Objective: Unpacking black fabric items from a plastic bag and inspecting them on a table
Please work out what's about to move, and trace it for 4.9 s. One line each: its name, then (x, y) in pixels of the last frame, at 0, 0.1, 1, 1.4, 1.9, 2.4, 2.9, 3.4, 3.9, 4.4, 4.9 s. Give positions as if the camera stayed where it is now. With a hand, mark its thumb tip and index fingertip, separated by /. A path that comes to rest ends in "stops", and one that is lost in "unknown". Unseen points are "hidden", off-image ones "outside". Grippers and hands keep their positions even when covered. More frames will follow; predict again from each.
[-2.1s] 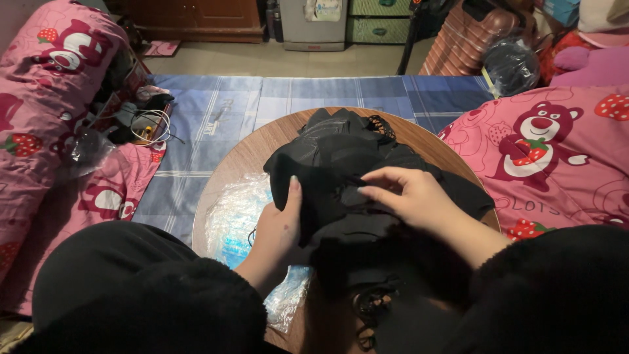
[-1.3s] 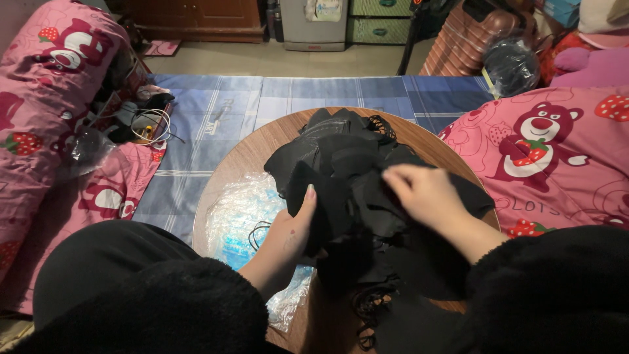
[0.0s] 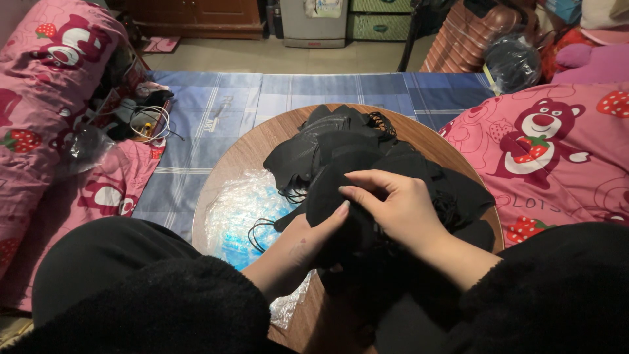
stack of black face masks: (336, 218) (336, 218) (341, 222) (339, 221) (305, 198) (317, 208) (319, 210) (313, 211) (336, 218) (337, 219) (339, 223)
black face mask: hidden hidden hidden hidden (395, 195) (395, 195) (403, 180) (359, 196) (342, 209) (343, 209) hidden
left hand: (343, 207)/(352, 227) (343, 207)/(350, 228) (343, 231)/(338, 245) (342, 229)/(335, 249) (307, 178)/(308, 213) (326, 184)/(320, 213) (317, 192)/(318, 218) (329, 187)/(327, 216) (339, 200)/(357, 229) (343, 206)/(355, 233) (349, 217)/(348, 244)
right hand: (350, 195)/(348, 181) (350, 195)/(348, 181) (330, 223)/(322, 185) (336, 224)/(328, 176) (370, 205)/(375, 170) (383, 206)/(388, 178) (401, 153)/(397, 150) (372, 165)/(374, 160) (349, 195)/(347, 178) (348, 198)/(347, 181) (337, 206)/(332, 163)

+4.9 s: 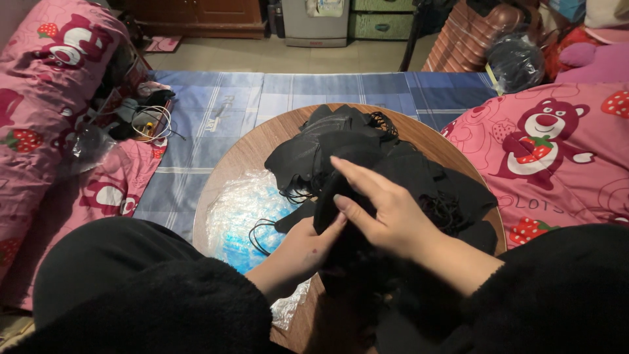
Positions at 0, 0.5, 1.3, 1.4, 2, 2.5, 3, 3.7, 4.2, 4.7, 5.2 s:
stack of black face masks: (339, 221) (339, 222) (306, 204) (308, 205) (322, 211) (314, 208) (335, 215) (338, 218) (337, 220) (312, 196) (312, 201)
black face mask: hidden hidden (393, 194) (393, 194) (400, 194) (358, 200) (343, 208) (344, 210) hidden hidden hidden
left hand: (349, 216)/(348, 243) (351, 234)/(341, 247) (319, 180)/(314, 218) (323, 181)/(316, 217) (313, 194)/(329, 225) (321, 192)/(347, 220) (337, 198)/(355, 226) (340, 212)/(345, 237) (336, 226)/(335, 245) (312, 173)/(313, 215) (309, 175)/(317, 214)
right hand: (337, 205)/(332, 161) (332, 213)/(322, 183) (368, 199)/(377, 168) (373, 211)/(384, 169) (390, 183)/(394, 178) (372, 175)/(374, 173) (349, 194)/(354, 188) (345, 195)/(353, 189) (329, 223)/(320, 192) (360, 201)/(358, 167) (381, 206)/(393, 168)

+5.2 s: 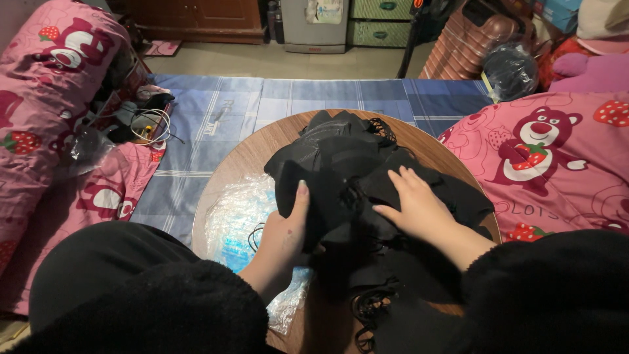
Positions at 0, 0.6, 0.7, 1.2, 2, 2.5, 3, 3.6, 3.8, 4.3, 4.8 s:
stack of black face masks: (313, 205) (316, 210) (319, 211) (320, 217) (337, 218) (338, 224) (338, 225) (320, 208) (311, 207) (319, 210) (322, 214)
black face mask: (393, 189) (400, 153) (383, 162) (342, 205) (341, 211) hidden hidden hidden hidden hidden hidden
black face mask: hidden hidden hidden hidden hidden hidden hidden hidden (393, 193) (393, 193) (381, 169)
left hand: (310, 179)/(317, 218) (309, 183)/(315, 217) (312, 185)/(315, 217) (328, 195)/(352, 222) (342, 213)/(350, 231) (337, 238)/(334, 248) (334, 234)/(333, 248) (322, 183)/(319, 218) (325, 182)/(320, 217) (335, 185)/(326, 219) (313, 193)/(335, 223)
right hand: (379, 210)/(391, 172) (414, 135)/(408, 144) (408, 146)/(400, 150) (352, 195)/(353, 182) (350, 199)/(345, 185) (325, 223)/(320, 186) (326, 228)/(318, 188) (363, 208)/(360, 178) (372, 196)/(378, 171) (383, 193)/(386, 182) (408, 150)/(403, 148)

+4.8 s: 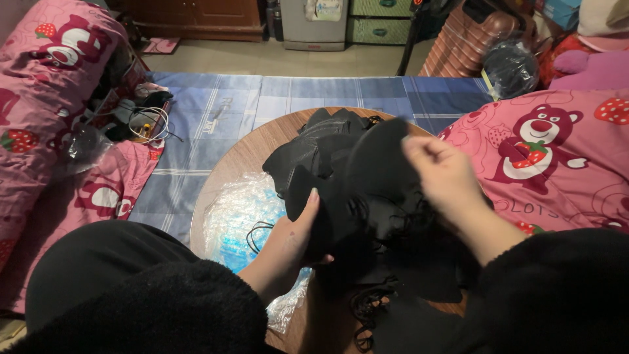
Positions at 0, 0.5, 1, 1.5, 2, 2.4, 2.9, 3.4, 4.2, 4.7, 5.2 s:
stack of black face masks: (322, 213) (316, 216) (335, 218) (337, 220) (336, 220) (337, 224) (336, 212) (344, 220) (359, 208) (358, 207) (360, 202)
clear plastic bag with blue print: (244, 234) (244, 234) (244, 234) (244, 234) (244, 234) (244, 234) (244, 234) (244, 234) (244, 234) (253, 249) (192, 179)
black face mask: (381, 167) (349, 206) (340, 210) (340, 213) hidden hidden hidden hidden hidden hidden hidden
left hand: (313, 192)/(336, 222) (324, 192)/(350, 221) (339, 204)/(352, 228) (342, 211)/(349, 238) (347, 225)/(339, 243) (338, 230)/(330, 251) (328, 198)/(332, 231) (357, 223)/(342, 246) (240, 219)/(216, 228) (207, 214)/(195, 224) (153, 151)/(169, 168)
right hand: (409, 149)/(404, 146) (358, 188)/(361, 179) (351, 198)/(348, 185) (352, 199)/(345, 187) (337, 208)/(331, 170) (326, 227)/(317, 191) (366, 228)/(359, 183) (351, 216)/(345, 190) (368, 183)/(365, 192) (364, 186)/(364, 192) (375, 176)/(372, 191)

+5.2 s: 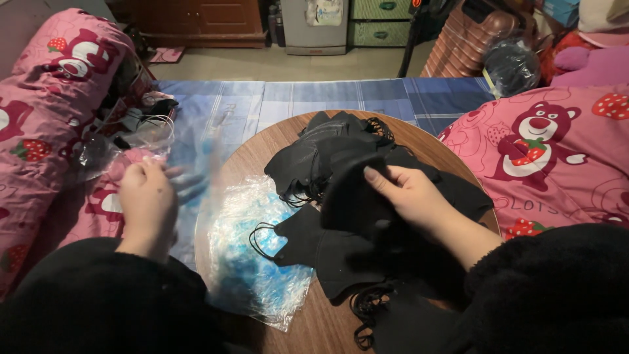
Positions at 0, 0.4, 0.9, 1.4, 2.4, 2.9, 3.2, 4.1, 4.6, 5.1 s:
stack of black face masks: (356, 200) (345, 214) (351, 219) (349, 227) (352, 234) (359, 234) (357, 225) (355, 223) (347, 224) (351, 228)
clear plastic bag with blue print: (187, 177) (266, 189) (287, 198) (263, 168) (315, 180) (321, 176) (314, 176) (347, 199) (356, 218) (358, 223)
left hand: (152, 154)/(168, 170) (264, 178)/(260, 187) (264, 172)/(287, 176) (261, 170)/(278, 157) (323, 213)/(339, 185) (342, 234)/(358, 201) (330, 217)/(339, 190) (394, 280)/(406, 235) (299, 188)/(295, 196) (314, 197)/(309, 219)
right hand: (370, 173)/(368, 188) (363, 170)/(340, 190) (359, 185)/(356, 196) (353, 219)/(350, 218) (346, 205)/(341, 208) (368, 180)/(355, 199) (356, 194)/(346, 198) (364, 200)/(362, 200) (343, 211)/(340, 205) (361, 214)/(344, 207)

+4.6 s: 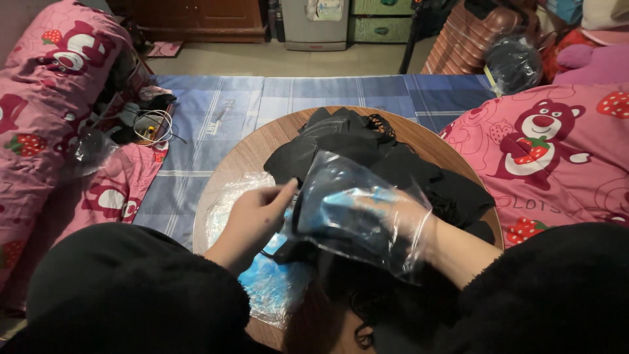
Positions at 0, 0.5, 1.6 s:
stack of black face masks: (349, 221) (353, 225) (359, 181)
clear plastic bag with blue print: (359, 216) (361, 220) (361, 177)
left hand: (300, 185)/(297, 193) (316, 193)/(310, 216) (323, 182)/(322, 187)
right hand: (344, 208)/(342, 202) (363, 212)/(346, 204) (377, 163)/(377, 159)

